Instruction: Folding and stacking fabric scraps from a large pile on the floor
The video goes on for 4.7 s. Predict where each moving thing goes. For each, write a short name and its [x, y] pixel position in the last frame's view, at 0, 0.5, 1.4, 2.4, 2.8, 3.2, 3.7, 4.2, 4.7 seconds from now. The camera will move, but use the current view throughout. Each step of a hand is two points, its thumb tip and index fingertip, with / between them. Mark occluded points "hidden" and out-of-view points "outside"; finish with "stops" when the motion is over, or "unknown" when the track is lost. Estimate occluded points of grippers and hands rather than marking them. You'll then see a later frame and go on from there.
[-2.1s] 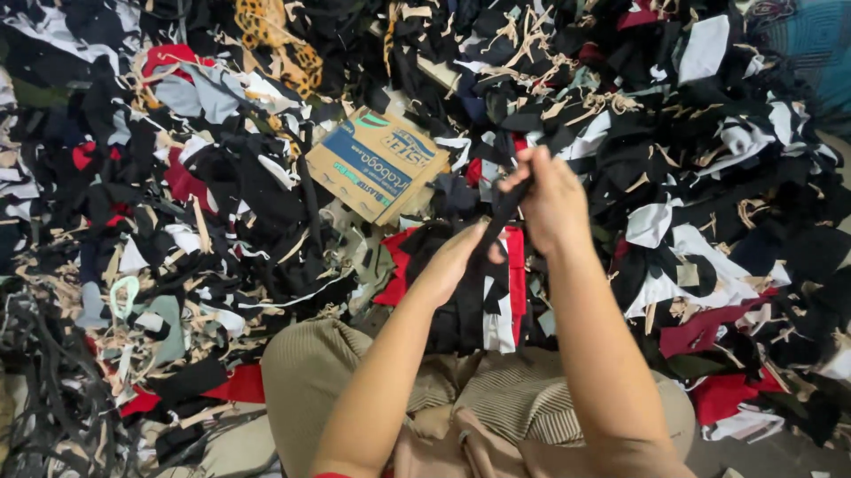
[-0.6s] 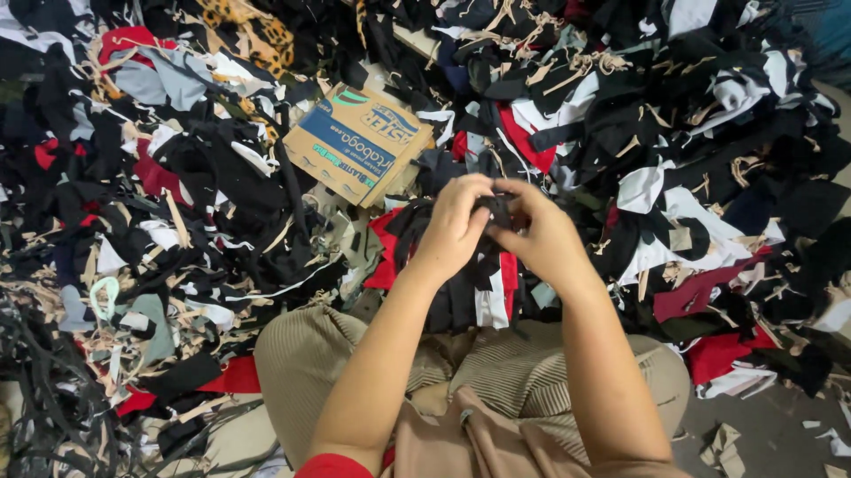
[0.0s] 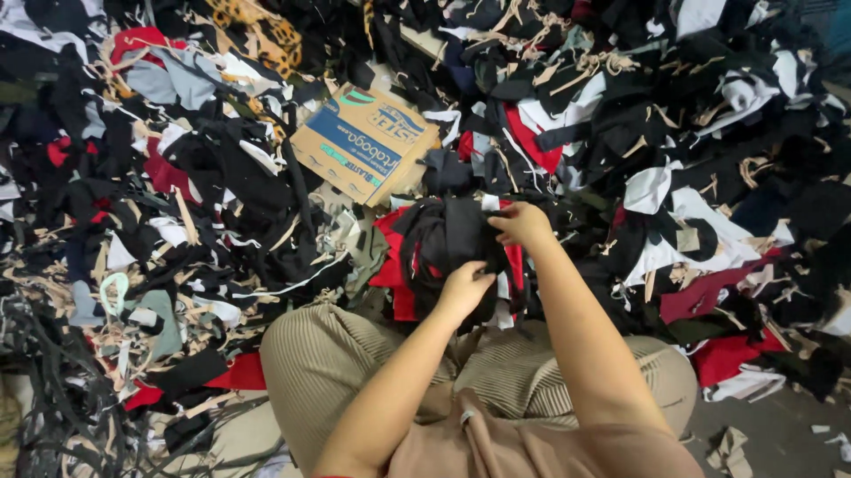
left hand: [497, 273]/[487, 263] [496, 310]/[488, 285] [509, 228]/[498, 216] [496, 289]/[490, 293] [515, 319]/[512, 315] [459, 233]/[449, 202] [449, 233]/[437, 205] [469, 234]/[459, 204] [572, 264]/[571, 256]
right hand: [489, 221]/[500, 213] [490, 209]/[499, 202] [498, 286]/[497, 277] [501, 204]/[502, 196] [500, 205]/[498, 195] [465, 231]/[484, 198] [456, 234]/[469, 204] [480, 220]/[484, 195] [603, 247]/[597, 232]

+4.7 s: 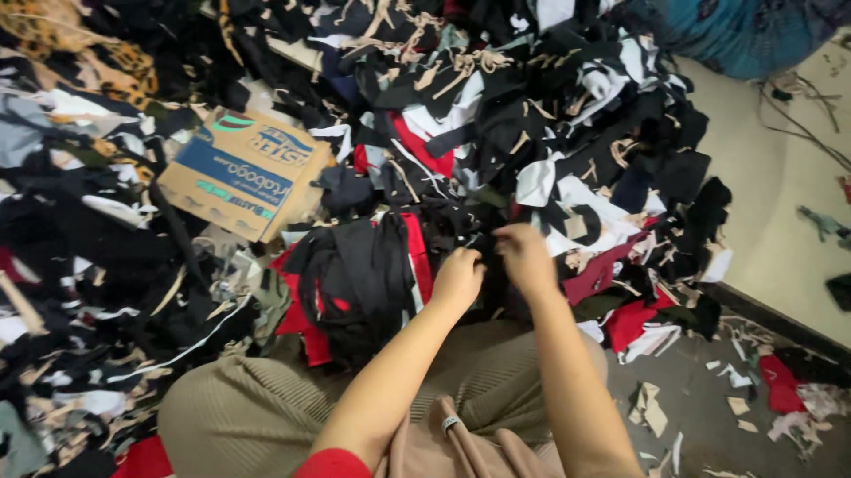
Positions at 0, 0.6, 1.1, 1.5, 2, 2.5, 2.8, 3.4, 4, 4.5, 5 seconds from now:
triangular black fabric scrap: [489, 252] [511, 219] [512, 214] [428, 221] [371, 264] [368, 266] [371, 257] stops
white fabric scrap: [598, 216] [598, 216] [598, 216] [598, 216] [598, 216] [598, 216] [598, 216] [598, 216] [598, 216] [598, 216] [611, 236]
left hand: [481, 266]/[479, 258] [516, 200]/[511, 193] [490, 195]/[484, 193] [400, 193]/[394, 187] [356, 236]/[374, 216] [365, 236]/[376, 221] [360, 254]/[356, 225] [417, 232]/[416, 214] [460, 254]/[456, 242] stops
right hand: [504, 246]/[497, 234] [501, 214]/[503, 188] [518, 206]/[541, 200] [468, 227]/[466, 214] [406, 306]/[407, 294] [380, 290]/[388, 283] [362, 292]/[361, 258] [444, 264]/[453, 225] [484, 263]/[509, 213] [499, 283]/[481, 272] [549, 237]/[557, 220]

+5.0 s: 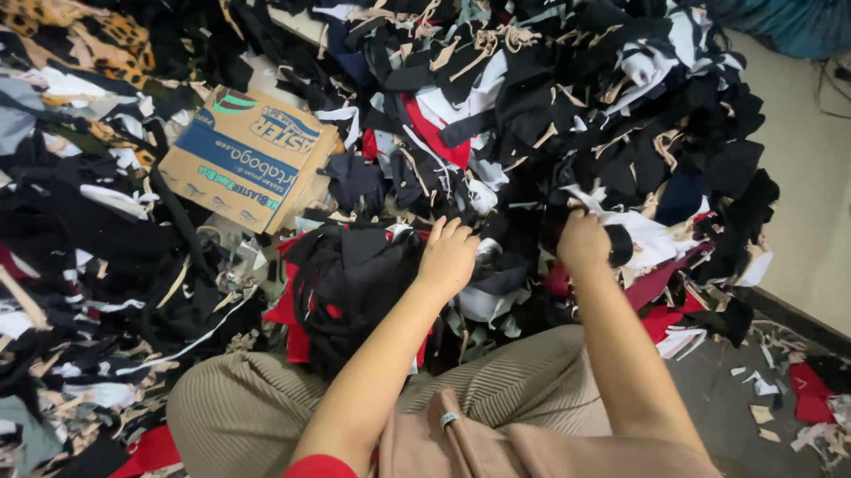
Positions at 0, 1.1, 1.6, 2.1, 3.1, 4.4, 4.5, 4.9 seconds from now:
wide black fabric scrap: hidden [557, 221] [544, 220] [544, 230] [541, 218] [377, 275] [370, 279] [350, 322]
left hand: [478, 249]/[476, 241] [529, 225]/[515, 200] [526, 204]/[515, 189] [520, 212]/[516, 199] [549, 255]/[529, 206] [327, 284]/[331, 270] [318, 277]/[326, 265] [326, 308]/[346, 316]
right hand: [572, 233]/[581, 215] [600, 194]/[599, 191] [601, 198]/[602, 190] [576, 210]/[580, 211] [546, 211]/[554, 194] [422, 285]/[423, 263] [426, 277]/[415, 271] [350, 310]/[310, 261]

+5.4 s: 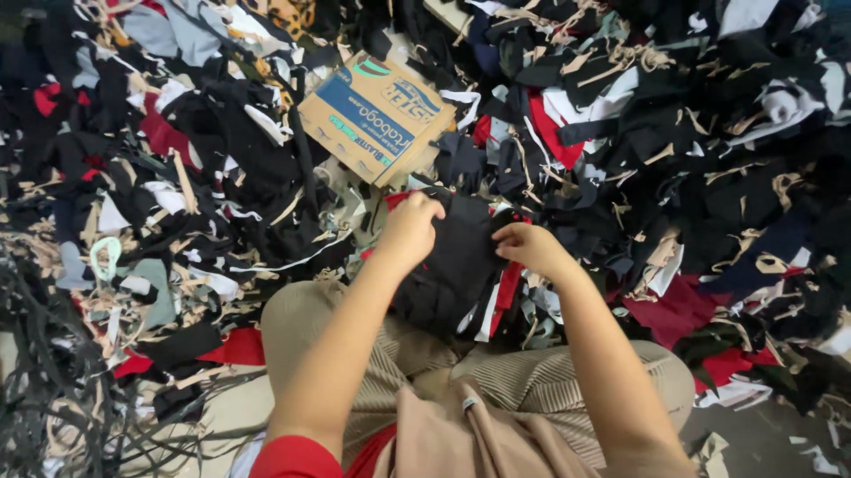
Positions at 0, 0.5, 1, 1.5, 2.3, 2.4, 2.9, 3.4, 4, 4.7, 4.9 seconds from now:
wide black fabric scrap: [461, 250] [478, 248] [454, 247] [441, 264] [444, 255] [444, 253] [436, 258] [437, 225] stops
left hand: [428, 225]/[438, 218] [477, 240]/[485, 223] [412, 250]/[425, 246] [418, 249]/[408, 229] [405, 244]/[402, 245] [401, 244]/[397, 245] [387, 260]/[388, 267] [445, 273]/[427, 243] [447, 272]/[428, 243] [567, 194]/[562, 183] [555, 183]/[549, 174]
right hand: [498, 255]/[494, 239] [497, 252]/[470, 200] [497, 247]/[480, 228] [417, 240]/[411, 207] [417, 197]/[425, 189] [421, 195]/[425, 184] [417, 192]/[420, 185] [421, 236]/[415, 205] [418, 237]/[409, 207] [584, 174]/[585, 163] [578, 149]/[601, 162]

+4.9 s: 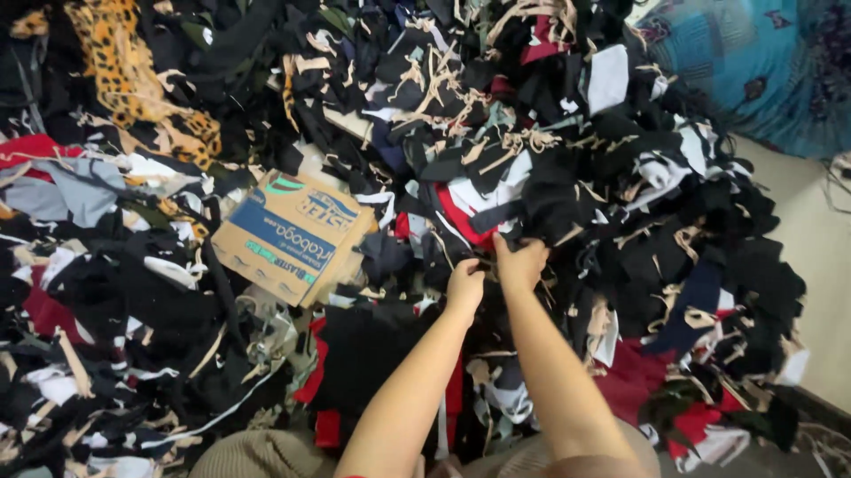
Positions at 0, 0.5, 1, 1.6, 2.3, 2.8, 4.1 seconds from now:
bright red fabric scrap: [467, 222] [518, 227] [601, 254] [567, 287] [463, 295] [387, 365] [393, 389]
left hand: [483, 270]/[477, 260] [474, 229]/[475, 218] [568, 272]/[563, 248] [542, 378]/[560, 365] [407, 420]/[406, 400] [336, 343]/[394, 353] [384, 411]/[382, 392]
right hand: [496, 236]/[522, 242] [567, 218]/[577, 216] [636, 214]/[637, 207] [628, 213]/[624, 216] [497, 220]/[506, 222] [382, 369]/[373, 350] [406, 345]/[392, 343]

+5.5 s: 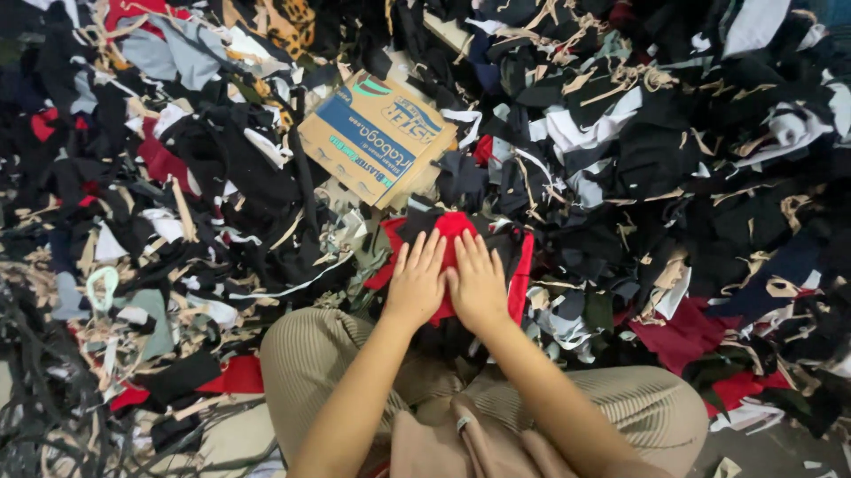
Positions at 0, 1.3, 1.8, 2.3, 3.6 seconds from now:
long tapered black fabric scrap: hidden hidden [613, 199] [617, 197] [462, 262]
left hand: [444, 274]/[444, 239] [459, 260]/[454, 227] [585, 197]/[588, 189] [626, 188]/[607, 186] [406, 228]/[406, 222]
right hand: [450, 269]/[456, 238] [465, 256]/[459, 231] [626, 156]/[672, 135] [617, 207]/[624, 199] [536, 250]/[531, 248]

